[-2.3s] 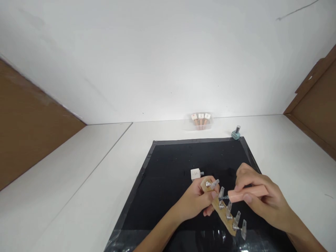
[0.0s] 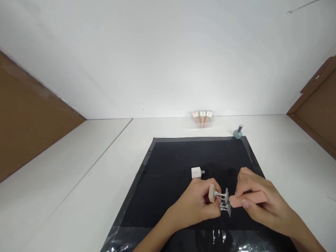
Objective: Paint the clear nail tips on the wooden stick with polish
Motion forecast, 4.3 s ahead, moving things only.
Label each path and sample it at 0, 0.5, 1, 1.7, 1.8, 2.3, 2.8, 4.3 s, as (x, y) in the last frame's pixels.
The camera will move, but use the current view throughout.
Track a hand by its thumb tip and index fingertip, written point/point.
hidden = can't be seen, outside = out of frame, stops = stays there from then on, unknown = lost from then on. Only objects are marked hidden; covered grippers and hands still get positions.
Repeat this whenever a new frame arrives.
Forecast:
wooden stick with clear nail tips: (217, 198) (218, 199) (216, 199) (216, 214) (217, 214) (217, 214) (216, 210) (218, 203)
pink-handled polish brush: (247, 200) (247, 196) (250, 197) (251, 191) (251, 193) (250, 191) (255, 195) (251, 198)
left hand: (216, 205)/(215, 202) (217, 205)/(216, 202) (215, 204)/(214, 203) (216, 203)/(209, 201) (216, 203)/(209, 201) (218, 204)/(209, 203) (217, 206)/(211, 206) (226, 200)/(214, 199)
right hand: (235, 195)/(243, 207) (235, 190)/(242, 205) (243, 194)/(243, 201) (250, 191)/(244, 196) (247, 193)/(241, 192) (245, 188)/(240, 193) (242, 192)/(243, 196) (241, 195)/(243, 203)

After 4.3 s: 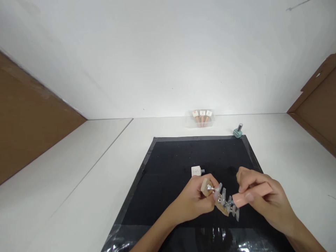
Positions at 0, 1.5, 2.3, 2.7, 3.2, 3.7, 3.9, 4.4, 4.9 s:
wooden stick with clear nail tips: (218, 200) (217, 197) (222, 213) (222, 214) (221, 214) (221, 215) (221, 215) (220, 188) (220, 186)
pink-handled polish brush: (250, 195) (248, 189) (245, 188) (247, 189) (248, 198) (246, 190) (251, 192) (248, 168) (246, 181)
left hand: (225, 197)/(214, 197) (217, 203)/(215, 201) (217, 195)/(213, 197) (218, 196)/(214, 196) (219, 195)/(212, 196) (219, 197)/(213, 197) (219, 196)/(213, 197) (218, 177)/(212, 181) (218, 183)/(212, 183)
right hand: (240, 191)/(242, 199) (236, 181)/(242, 196) (238, 186)/(237, 190) (240, 189)/(239, 191) (244, 202)/(238, 198) (236, 188)/(236, 192) (244, 192)/(240, 193) (244, 168)/(241, 164) (240, 180)/(236, 180)

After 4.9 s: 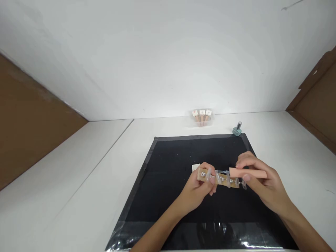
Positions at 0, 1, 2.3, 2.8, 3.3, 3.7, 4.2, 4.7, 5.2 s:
wooden stick with clear nail tips: (220, 179) (224, 186) (223, 207) (223, 206) (222, 201) (222, 202) (221, 203) (222, 200) (220, 196)
pink-handled polish brush: (245, 173) (242, 178) (243, 178) (243, 181) (247, 177) (243, 184) (246, 173) (243, 183) (249, 180)
left hand: (218, 176)/(213, 177) (222, 182)/(215, 182) (215, 190)/(214, 192) (217, 189)/(214, 190) (219, 186)/(216, 188) (219, 187)/(215, 189) (219, 190)/(215, 191) (222, 190)/(217, 190) (227, 192)/(216, 190)
right hand: (239, 172)/(236, 172) (235, 178)/(234, 180) (245, 180)/(237, 187) (245, 182)/(234, 187) (244, 181)/(234, 189) (239, 185)/(233, 192) (245, 175)/(237, 183) (237, 185)/(233, 195) (247, 181)/(244, 193)

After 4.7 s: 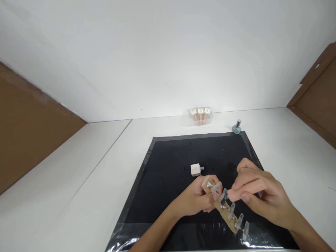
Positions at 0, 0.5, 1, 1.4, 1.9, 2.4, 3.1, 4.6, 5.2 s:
wooden stick with clear nail tips: (222, 206) (220, 202) (218, 199) (218, 195) (217, 196) (218, 199) (221, 211) (225, 215) (224, 216)
pink-handled polish brush: (245, 190) (251, 187) (246, 179) (243, 188) (247, 184) (248, 178) (248, 188) (246, 191) (248, 197)
right hand: (238, 193)/(234, 205) (250, 188)/(247, 201) (238, 178)/(236, 189) (231, 188)/(237, 202) (238, 182)/(241, 196) (242, 176)/(241, 188) (250, 190)/(241, 200) (245, 196)/(230, 196) (250, 205)/(229, 198)

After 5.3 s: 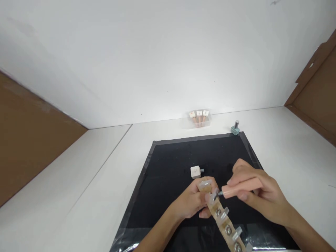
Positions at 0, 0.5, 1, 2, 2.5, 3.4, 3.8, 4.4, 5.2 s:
wooden stick with clear nail tips: (220, 216) (221, 176) (236, 184) (231, 192) (230, 192) (231, 198) stops
pink-handled polish brush: (239, 188) (239, 158) (248, 163) (229, 171) (226, 175) (226, 176) (232, 159) (243, 191) (236, 197)
white square polish bottle: (196, 172) (196, 172) (196, 172) (196, 172) (196, 172) (196, 172) (196, 175) (198, 176) (197, 180)
left hand: (214, 197)/(211, 197) (216, 176)/(214, 174) (231, 197)/(219, 184) (214, 203)/(213, 189) (213, 198)/(214, 192) (201, 202)/(198, 199) (194, 181)/(197, 172) (196, 176)/(205, 160) (197, 180)/(202, 170)
right hand: (239, 194)/(224, 196) (234, 159)/(229, 159) (244, 174)/(247, 170) (223, 167)/(227, 178) (220, 176)/(228, 188) (221, 175)/(228, 187) (227, 158)/(224, 160) (237, 190)/(237, 190) (233, 194)/(227, 202)

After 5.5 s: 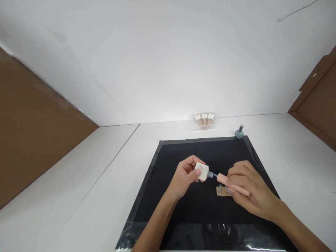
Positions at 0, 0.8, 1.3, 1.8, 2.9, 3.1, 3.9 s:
wooden stick with clear nail tips: (226, 192) (226, 192) (226, 192) (226, 192) (200, 185) (196, 178) (198, 174)
pink-handled polish brush: (232, 184) (231, 174) (240, 167) (266, 176) (243, 174) (236, 163) (237, 156)
white square polish bottle: (203, 172) (203, 173) (204, 169) (210, 175) hidden hidden (209, 184)
left hand: (204, 169)/(203, 167) (205, 171)/(203, 167) (206, 168)/(204, 164) (212, 180)/(208, 174) (215, 194)/(217, 181) (211, 174)/(207, 176) (208, 170)/(201, 170)
right hand: (231, 183)/(222, 187) (228, 170)/(227, 178) (239, 160)/(237, 170) (259, 198)/(258, 186) (223, 192)/(236, 179) (222, 185)/(228, 166) (229, 172)/(232, 156)

